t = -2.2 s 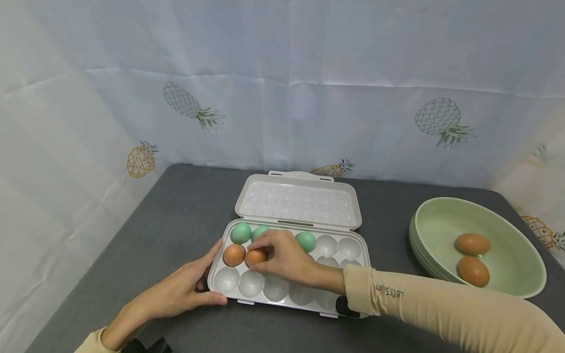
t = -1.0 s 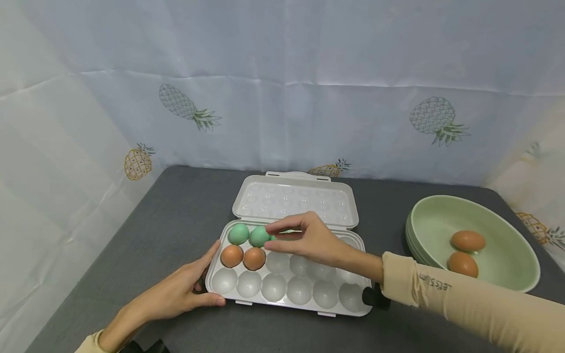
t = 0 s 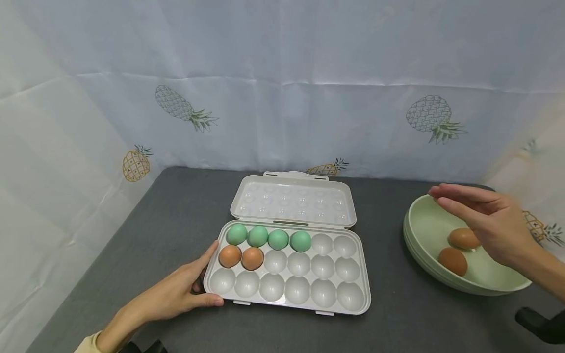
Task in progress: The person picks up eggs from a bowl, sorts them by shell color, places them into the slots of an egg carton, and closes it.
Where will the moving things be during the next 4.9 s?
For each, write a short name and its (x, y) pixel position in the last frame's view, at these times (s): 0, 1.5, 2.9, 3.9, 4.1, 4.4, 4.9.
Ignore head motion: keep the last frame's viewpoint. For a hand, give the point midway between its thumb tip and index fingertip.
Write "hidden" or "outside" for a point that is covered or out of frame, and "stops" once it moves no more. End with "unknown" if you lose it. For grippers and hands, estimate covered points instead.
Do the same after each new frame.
brown egg: (453, 261) (453, 261) (443, 252) (426, 238) (424, 236) (423, 231) (425, 217)
right hand: (446, 199) (458, 246) (438, 255) (424, 241) (423, 239) (422, 234) (428, 218)

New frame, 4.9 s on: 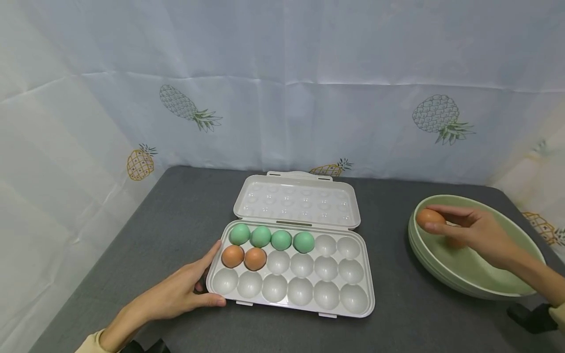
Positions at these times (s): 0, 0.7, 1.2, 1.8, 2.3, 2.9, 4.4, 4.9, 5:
brown egg: (431, 221) (417, 200) (386, 199) (349, 205) (317, 219) (285, 256) (278, 261) stops
right hand: (434, 220) (417, 195) (384, 197) (346, 202) (313, 220) (277, 258) (292, 246) (323, 231) (332, 229)

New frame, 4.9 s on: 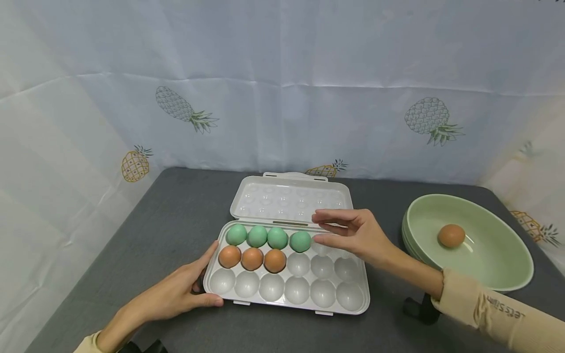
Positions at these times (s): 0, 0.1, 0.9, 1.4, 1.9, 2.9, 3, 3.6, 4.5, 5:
brown egg: (451, 235) (451, 235) (451, 235) (451, 235) (451, 235) (452, 236) (451, 235) (445, 232) (425, 220) (425, 215)
right hand: (319, 230) (328, 228) (422, 204) (462, 205) (465, 222) (445, 232) (443, 233) (442, 232) (423, 220) (423, 215)

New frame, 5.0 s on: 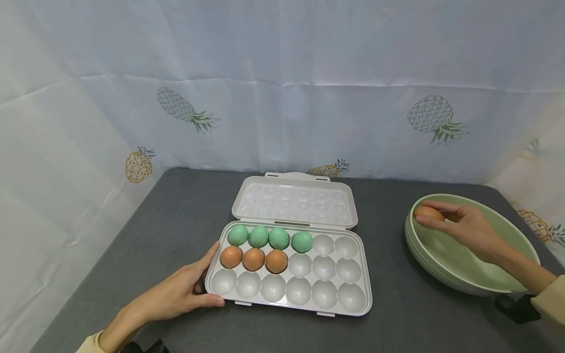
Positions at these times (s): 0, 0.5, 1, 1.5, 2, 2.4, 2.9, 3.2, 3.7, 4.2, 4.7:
brown egg: (428, 216) (431, 205) (401, 201) (358, 205) (316, 236) (304, 262) (299, 263) stops
left hand: (217, 273) (217, 273) (218, 272) (218, 272) (218, 273) (219, 273) (218, 272) (218, 273) (218, 273) (216, 249) (222, 234)
right hand: (426, 215) (432, 202) (399, 196) (354, 202) (312, 237) (299, 263) (292, 268) (316, 245) (367, 234) (361, 235) (359, 234)

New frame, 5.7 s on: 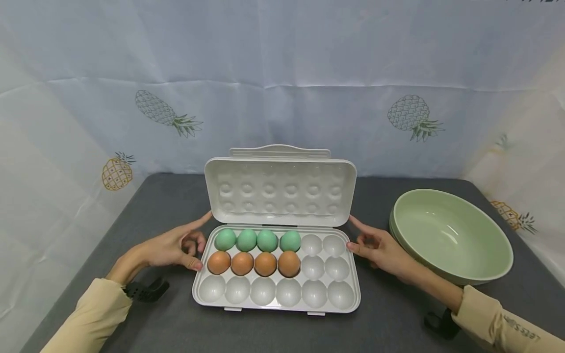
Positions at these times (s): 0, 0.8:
white plastic egg carton lid: (281, 191) (276, 243)

